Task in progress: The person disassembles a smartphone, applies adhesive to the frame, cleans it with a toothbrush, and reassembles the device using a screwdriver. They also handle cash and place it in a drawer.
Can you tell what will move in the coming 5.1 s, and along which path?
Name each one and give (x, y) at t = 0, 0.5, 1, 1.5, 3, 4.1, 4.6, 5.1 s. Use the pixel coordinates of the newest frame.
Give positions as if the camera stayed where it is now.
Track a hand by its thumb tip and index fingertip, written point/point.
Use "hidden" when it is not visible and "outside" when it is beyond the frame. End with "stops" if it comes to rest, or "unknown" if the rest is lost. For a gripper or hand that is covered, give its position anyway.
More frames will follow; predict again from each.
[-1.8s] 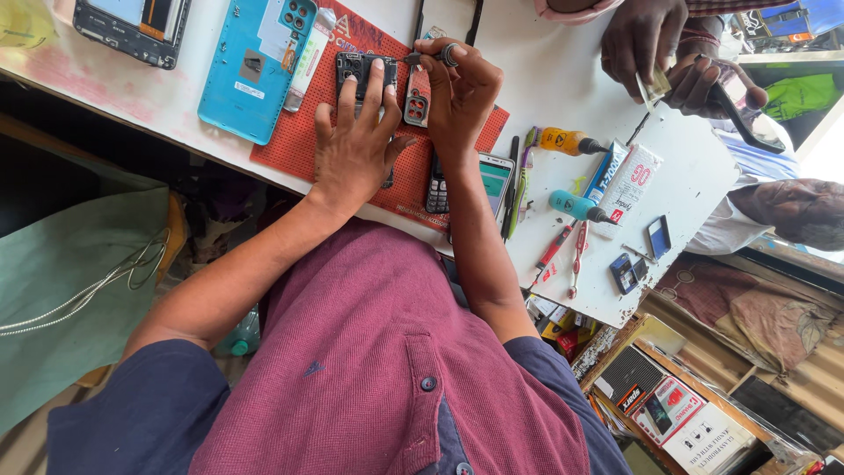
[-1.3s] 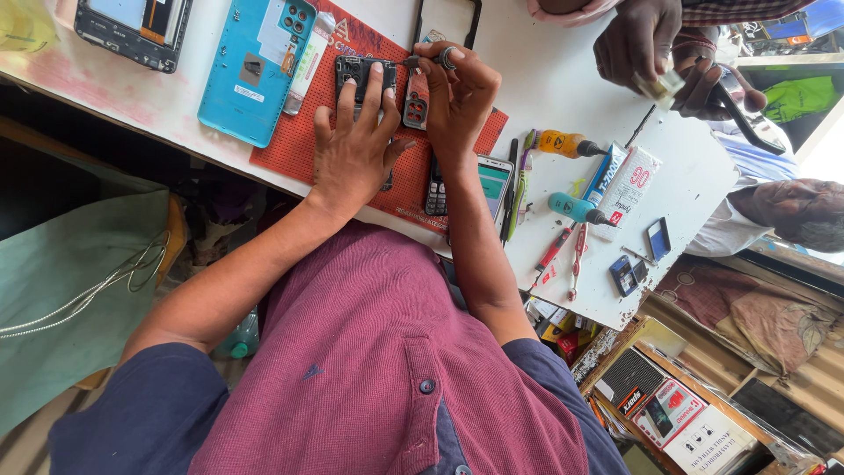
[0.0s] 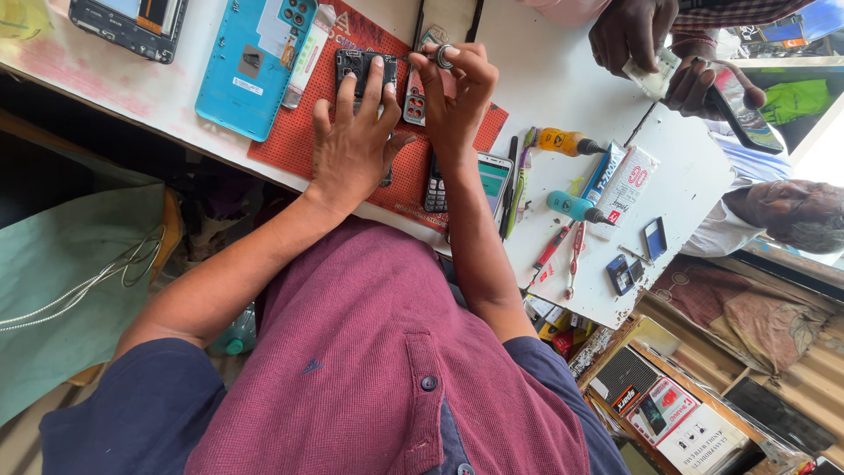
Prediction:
black precision screwdriver: (434, 54) (432, 44) (445, 41) (444, 41) (431, 40) (539, 113) stops
pale green-grey banknote: (651, 74) (651, 74) (651, 74) (651, 74) (651, 74) hidden hidden (548, 159)
left hand: (407, 134)/(389, 90) (410, 133)/(390, 88) (410, 132)/(389, 89) (413, 129)/(392, 90) (413, 129)/(390, 91) (370, 127)/(374, 120) (371, 179)/(375, 175) (388, 220)/(383, 194)
right hand: (418, 60)/(453, 47) (416, 49)/(449, 38) (425, 45)/(459, 35) (417, 46)/(453, 30) (419, 45)/(446, 36) (569, 110)/(571, 88) (639, 122)/(600, 88) (501, 180)/(483, 169)

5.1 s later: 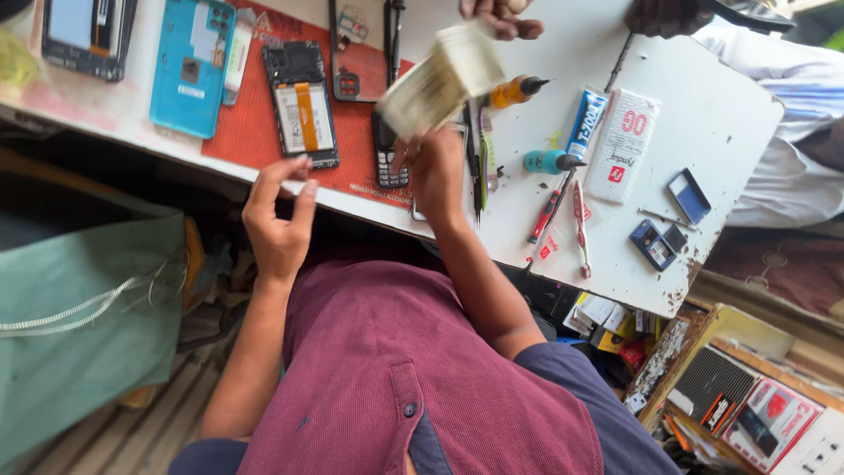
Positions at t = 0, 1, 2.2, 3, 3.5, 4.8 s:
pale green-grey banknote: (439, 82) (288, 319) (396, 293) (397, 273) (397, 273) hidden
purple 100-rupee banknote: hidden hidden (363, 291) (376, 309) (329, 303) hidden
left hand: (316, 182)/(303, 157) (266, 313)/(266, 304) (273, 287)/(277, 280) (320, 318)/(325, 311) (314, 299)/(341, 275) (250, 217)/(250, 187)
right hand: (428, 127)/(413, 123) (320, 319)/(314, 299) (403, 302)/(416, 293) (373, 313)/(388, 310) (360, 329)/(370, 317) (365, 349)/(382, 336)

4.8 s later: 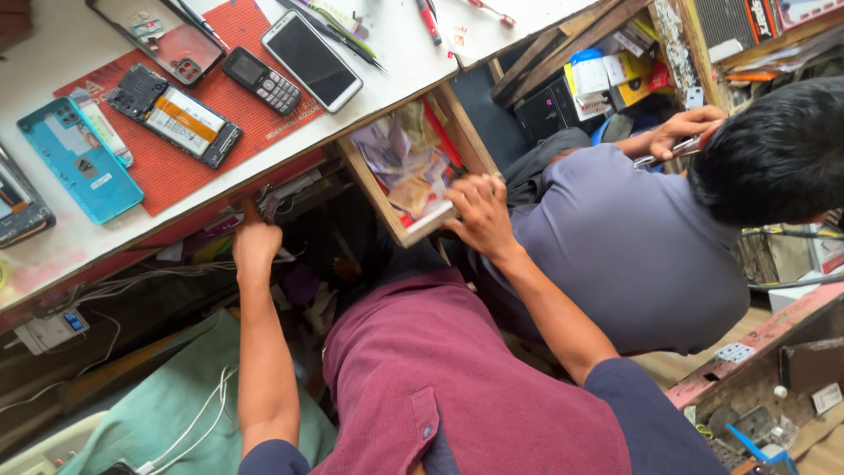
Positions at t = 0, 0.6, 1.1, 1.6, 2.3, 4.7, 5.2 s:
purple 100-rupee banknote: hidden (327, 305) (254, 285) (251, 341) (287, 393) hidden hidden
wide wooden cash drawer with latch: hidden (273, 226) (311, 223) (311, 223) (311, 223) hidden hidden
left hand: (268, 219)/(245, 198) (316, 309)/(316, 305) (240, 274)/(235, 266) (240, 334)/(217, 332) (275, 387)/(262, 387) (298, 262)/(297, 248) (247, 253)/(261, 250)
right hand: (445, 224)/(444, 198) (321, 170)/(314, 158) (297, 238)/(283, 223) (305, 231)/(292, 225) (292, 261)/(283, 251) unknown

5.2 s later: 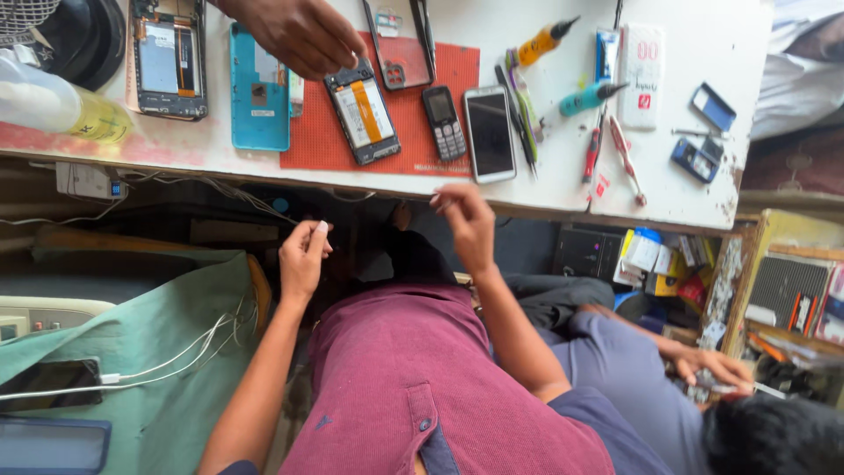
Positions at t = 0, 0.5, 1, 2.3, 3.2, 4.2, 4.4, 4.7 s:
small black square phone part: hidden hidden (312, 29) (281, 85) (150, 98) (161, 100) stops
left hand: (322, 227)/(328, 231) (329, 120)/(341, 130) (306, 112)/(320, 121) (281, 80)/(267, 64) (159, 93)/(131, 79) (277, 16)/(271, 7) stops
right hand: (444, 200)/(437, 192) (394, 81)/(377, 73) (318, 17)/(317, 13) (326, 77)/(332, 68) (337, 77)/(341, 72) (332, 30)/(314, 3) (315, 24)/outside (307, 4)/outside

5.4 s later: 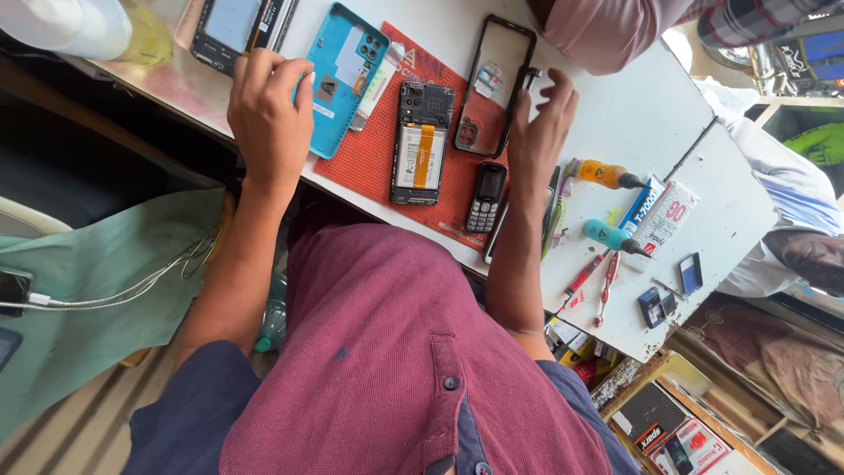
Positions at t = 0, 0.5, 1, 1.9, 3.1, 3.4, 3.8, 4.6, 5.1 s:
black precision screwdriver: (520, 100) (518, 112) (540, 129) (519, 140) (483, 165) (467, 149) (451, 124) (437, 118) (435, 122)
left hand: (308, 82)/(307, 70) (319, 58)/(314, 56) (331, 65)/(322, 66) (397, 129)/(394, 118) (413, 139)/(420, 149) (410, 129)/(415, 134) (389, 112)/(409, 118) stops
right hand: (523, 92)/(548, 70) (522, 108)/(548, 83) (545, 127)/(558, 108) (524, 144)/(583, 133) (473, 170)/(535, 178) (466, 158)/(516, 160) (452, 133)/(483, 123) (427, 130)/(451, 121) (428, 133)/(452, 127)

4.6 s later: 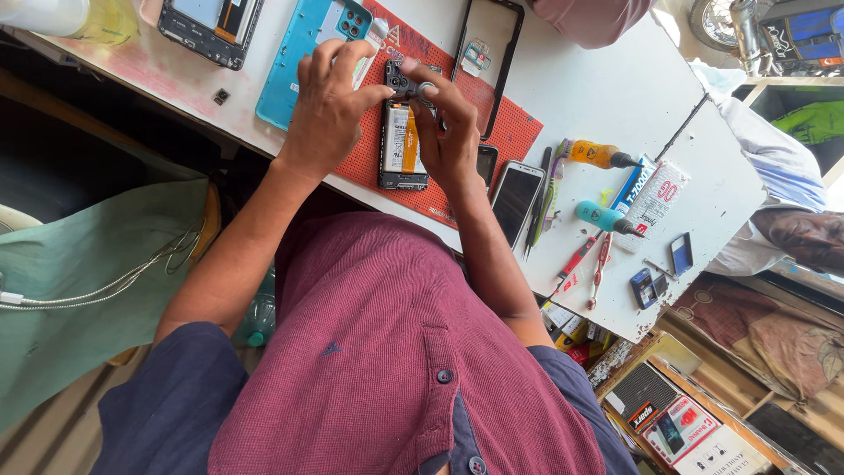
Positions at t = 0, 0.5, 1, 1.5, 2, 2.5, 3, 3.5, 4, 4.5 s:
black precision screwdriver: (419, 92) (417, 98) (414, 97) (415, 81) (469, 105) (512, 117) (493, 126) (491, 125) (507, 128) (505, 128)
left hand: (367, 94)/(383, 93) (371, 92)/(387, 95) (364, 87)/(386, 87) (295, 52)/(290, 46) (295, 17)/(295, 23) (405, 104)/(387, 93) (426, 114)/(401, 104) (433, 109)/(412, 104) (440, 103)/(416, 95) (440, 102)/(418, 96)
right hand: (409, 105)/(433, 93) (410, 108)/(435, 101) (404, 105)/(432, 101) (411, 99)/(438, 79) (460, 116)/(508, 106) (502, 122)/(564, 118) (484, 132)/(542, 128) (480, 130)/(538, 126) (496, 131)/(555, 139) (496, 132)/(553, 140)

